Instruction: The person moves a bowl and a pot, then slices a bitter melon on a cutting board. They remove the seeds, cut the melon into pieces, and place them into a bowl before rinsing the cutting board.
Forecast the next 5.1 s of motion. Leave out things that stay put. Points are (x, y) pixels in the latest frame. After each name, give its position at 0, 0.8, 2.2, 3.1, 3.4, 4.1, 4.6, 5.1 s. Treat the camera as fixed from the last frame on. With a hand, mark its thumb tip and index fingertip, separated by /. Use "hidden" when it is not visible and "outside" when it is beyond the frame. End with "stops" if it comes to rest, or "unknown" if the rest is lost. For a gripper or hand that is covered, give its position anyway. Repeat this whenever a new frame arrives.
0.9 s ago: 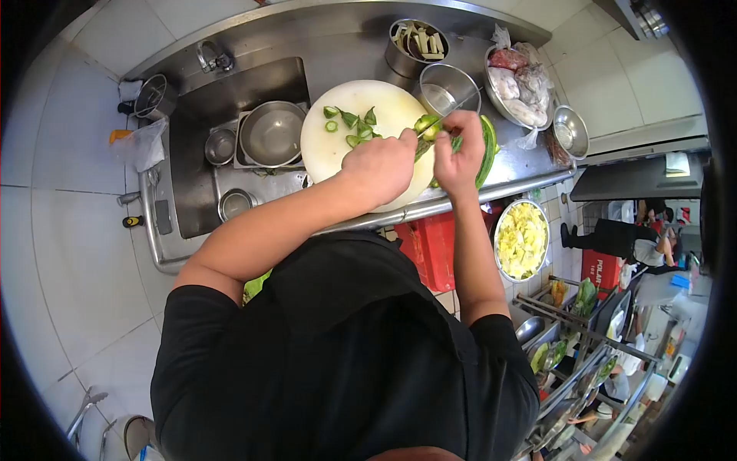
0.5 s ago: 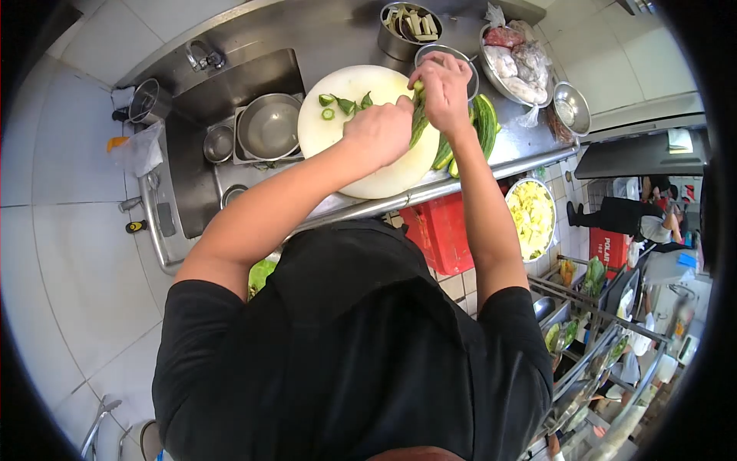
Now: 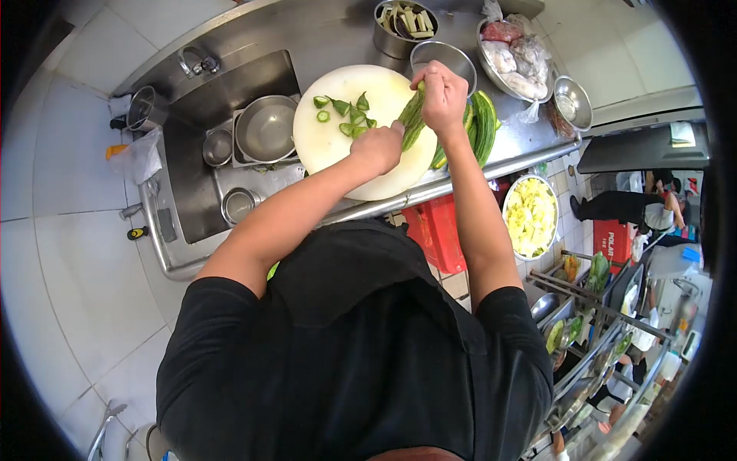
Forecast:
knife with orange handle: hidden (364, 169) (293, 104) outside outside stops
long green gourds: (412, 118) (442, 116) (452, 134) stops
green gourd end pieces: (349, 115) (349, 115) (349, 115) (349, 115) (349, 115) (352, 112) (368, 121) (338, 149)
left hand: (388, 146)/(389, 136) (337, 199)/(333, 190) (271, 136)/(266, 121) outside outside (359, 122)/(344, 98) (359, 117)/(359, 109) (319, 143)/(329, 132)
right hand: (429, 67)/(416, 83) (439, 106)/(449, 102) (372, 141)/(395, 115) (360, 143)/(389, 114) (356, 147)/(386, 114) (351, 135)/(355, 96) (360, 124)/(367, 110) (329, 147)/(335, 137)

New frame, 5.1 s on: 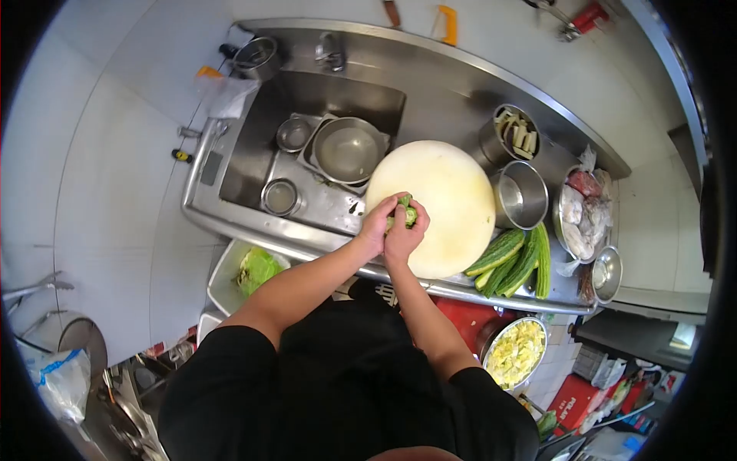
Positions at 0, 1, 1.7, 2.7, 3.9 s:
small metal peeler: (220, 129) (220, 129) (223, 127) (300, 89) (320, 122)
left hand: (392, 198)/(405, 194) (206, 245)/(205, 245) (223, 134)/(218, 133) (320, 64)/(320, 66) (336, 139)/(337, 138)
right hand: (398, 207)/(408, 201) (364, 199)/(363, 198) (389, 205)/(392, 206) stops

